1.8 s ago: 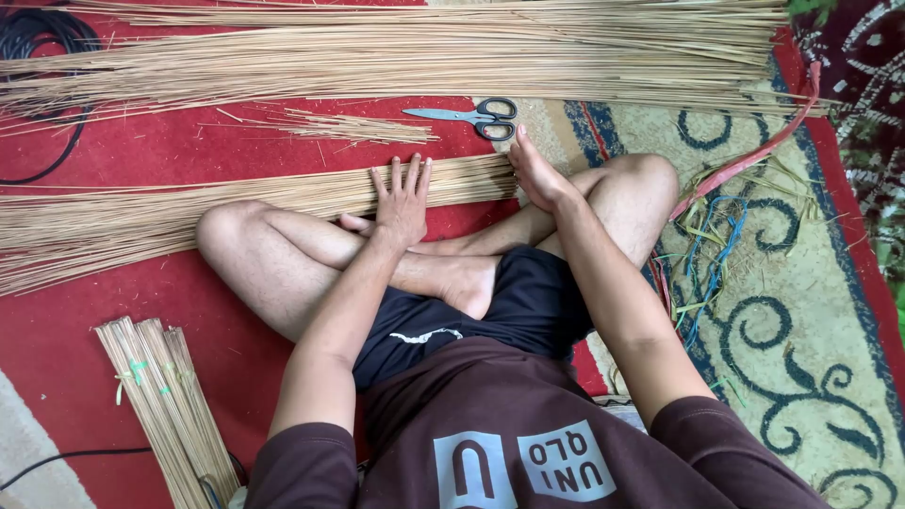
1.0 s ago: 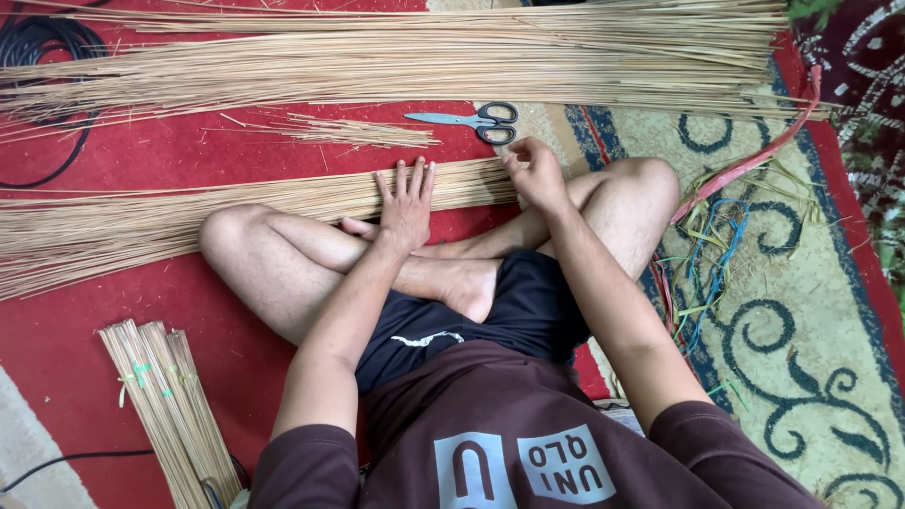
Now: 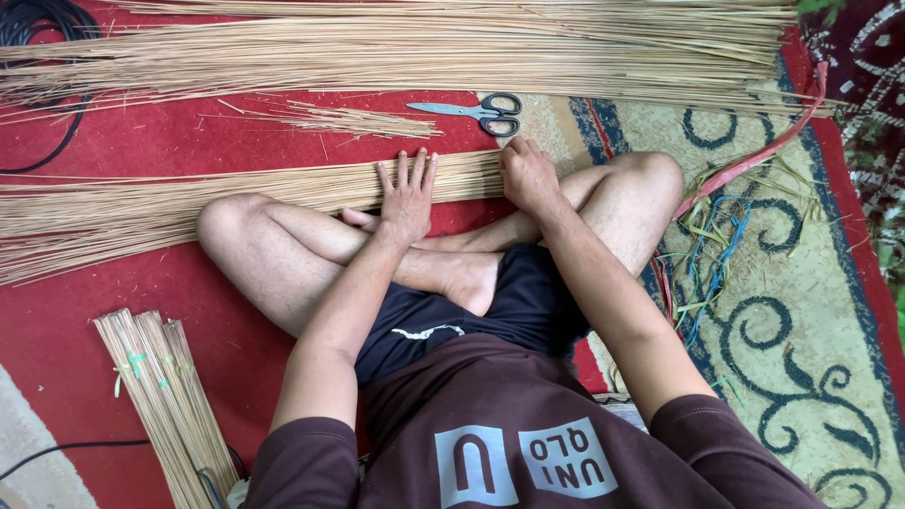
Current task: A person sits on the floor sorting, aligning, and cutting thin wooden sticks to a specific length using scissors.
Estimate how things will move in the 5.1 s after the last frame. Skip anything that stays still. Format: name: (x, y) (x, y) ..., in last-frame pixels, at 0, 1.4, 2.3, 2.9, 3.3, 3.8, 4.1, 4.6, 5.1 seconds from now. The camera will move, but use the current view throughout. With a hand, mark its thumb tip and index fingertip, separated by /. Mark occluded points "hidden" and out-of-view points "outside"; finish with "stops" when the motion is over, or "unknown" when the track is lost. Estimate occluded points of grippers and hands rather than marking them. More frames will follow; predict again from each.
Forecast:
right hand: (503, 177)/(508, 172) (525, 153)/(523, 145) (525, 164)/(522, 151) (517, 168)/(514, 168) (514, 170)/(510, 170) (513, 171)/(511, 169) (521, 164)/(519, 155) (524, 157)/(524, 151) (525, 151)/(524, 155)

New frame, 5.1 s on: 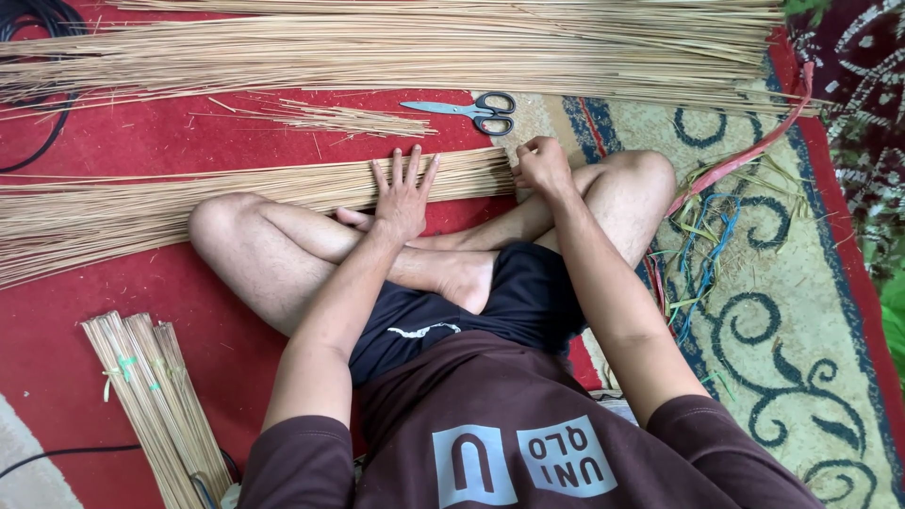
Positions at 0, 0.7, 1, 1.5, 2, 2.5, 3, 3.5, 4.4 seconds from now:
right hand: (521, 151)/(520, 155) (520, 152)/(524, 158) (520, 136)/(528, 153) (515, 137)/(524, 150) (513, 136)/(522, 148) (505, 137)/(518, 147) (510, 126)/(524, 137) (516, 116)/(522, 124) (505, 116)/(514, 124)

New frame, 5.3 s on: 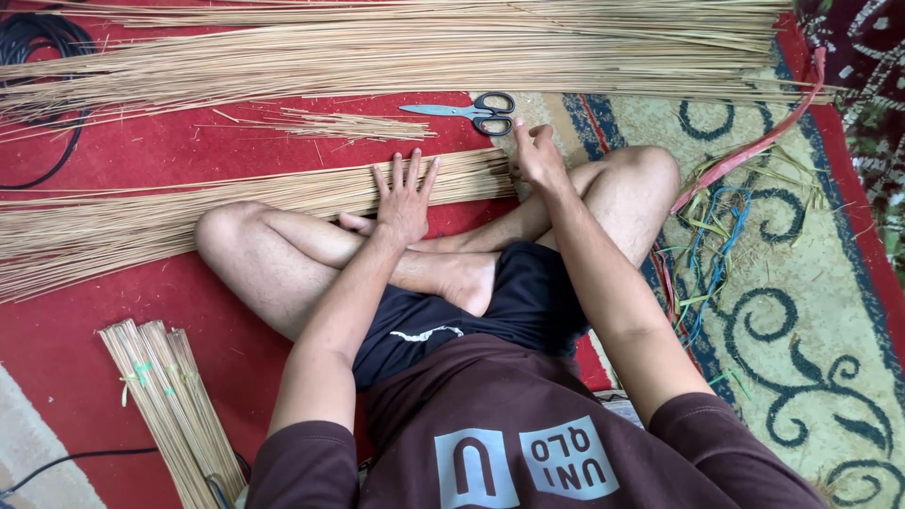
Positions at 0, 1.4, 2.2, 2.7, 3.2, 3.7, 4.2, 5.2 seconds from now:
right hand: (516, 120)/(527, 136) (502, 128)/(525, 147) (510, 123)/(528, 139) (515, 121)/(533, 138) (506, 129)/(530, 149) (509, 128)/(526, 147) (500, 132)/(526, 152) (496, 132)/(523, 146)

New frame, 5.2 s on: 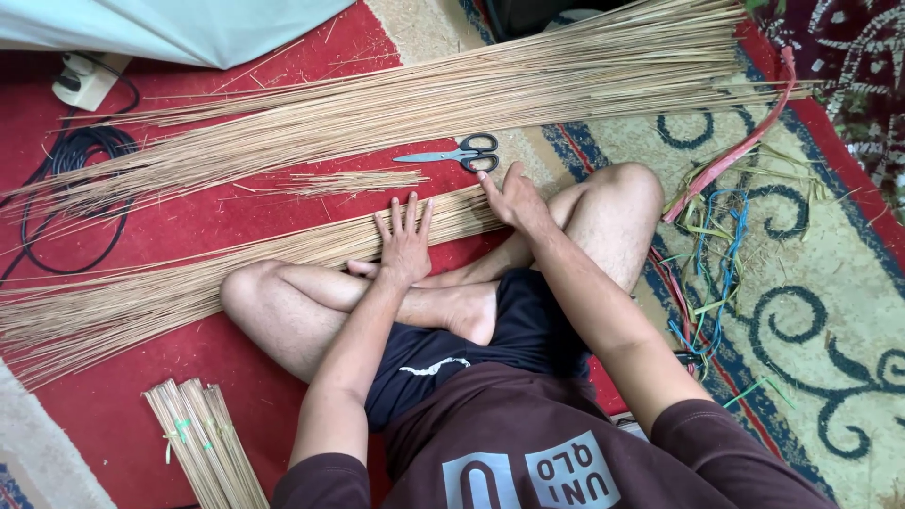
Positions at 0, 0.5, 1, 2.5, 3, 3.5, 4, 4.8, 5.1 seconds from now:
small bunch of long thin wooden sticks: hidden hidden hidden hidden (317, 203) (303, 226) (286, 247) stops
left hand: (417, 253)/(428, 203) (438, 252)/(434, 197) (436, 180)/(424, 143) (450, 153)/(449, 116) (398, 188)/(402, 182) (418, 204)/(421, 200) (436, 209)/(439, 203) (399, 224)/(402, 219) (397, 231)/(396, 229)
right hand: (478, 176)/(507, 184) (497, 166)/(499, 166) (501, 136)/(508, 131) (495, 129)/(486, 126) (493, 181)/(496, 178) (488, 193)/(496, 193) (467, 205)/(476, 205) (503, 199)/(503, 194) (499, 211)/(500, 207)

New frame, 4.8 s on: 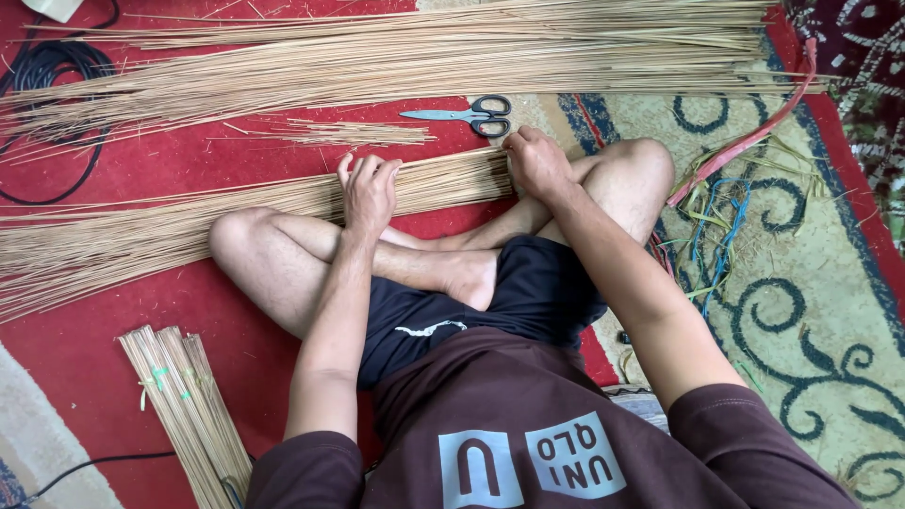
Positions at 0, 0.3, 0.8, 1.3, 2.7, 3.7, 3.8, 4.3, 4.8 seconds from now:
small bunch of long thin wooden sticks: (266, 187) (266, 187) (260, 192) (257, 194) (264, 198) (276, 228) (271, 224) (271, 218) (273, 207)
left hand: (394, 171)/(398, 166) (392, 179)/(390, 176) (399, 192)/(392, 187) (401, 193)/(391, 186) (425, 149)/(412, 163) (419, 160)/(428, 175) (419, 159)/(426, 175) (416, 157)/(422, 170) (406, 159)/(413, 171)
right hand: (508, 152)/(509, 146) (503, 165)/(505, 161) (502, 168)/(504, 162) (500, 168)/(505, 160) (526, 117)/(525, 104) (530, 110)/(533, 99) (529, 112)/(532, 100) (531, 117)/(537, 103) (535, 116)/(541, 103)

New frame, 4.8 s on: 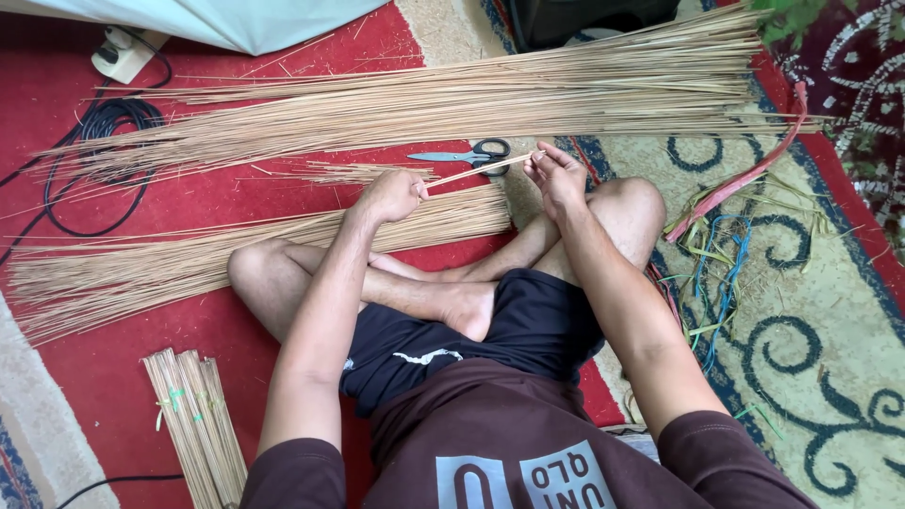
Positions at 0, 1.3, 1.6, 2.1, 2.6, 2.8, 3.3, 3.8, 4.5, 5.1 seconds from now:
small bunch of long thin wooden sticks: (294, 232) (362, 192) (371, 189) (374, 196) (386, 193) (389, 193) (395, 196) (433, 194) (466, 202) (468, 209)
left hand: (416, 191)/(423, 202) (440, 185)/(438, 186) (428, 188)/(429, 177) (427, 189)/(428, 188) (434, 195)/(439, 191) (428, 194)/(435, 187) (423, 200)/(431, 192) (431, 200)/(441, 193) (453, 209)/(458, 210) (462, 211)/(464, 211)
right hand: (536, 154)/(542, 142) (478, 185)/(483, 180) (494, 176)/(499, 176) (488, 187)/(492, 186) (482, 187)/(486, 187) (484, 186)/(490, 186) (490, 189)/(494, 187) (503, 190)/(506, 190) (493, 219)/(503, 223) (489, 217)/(486, 228)

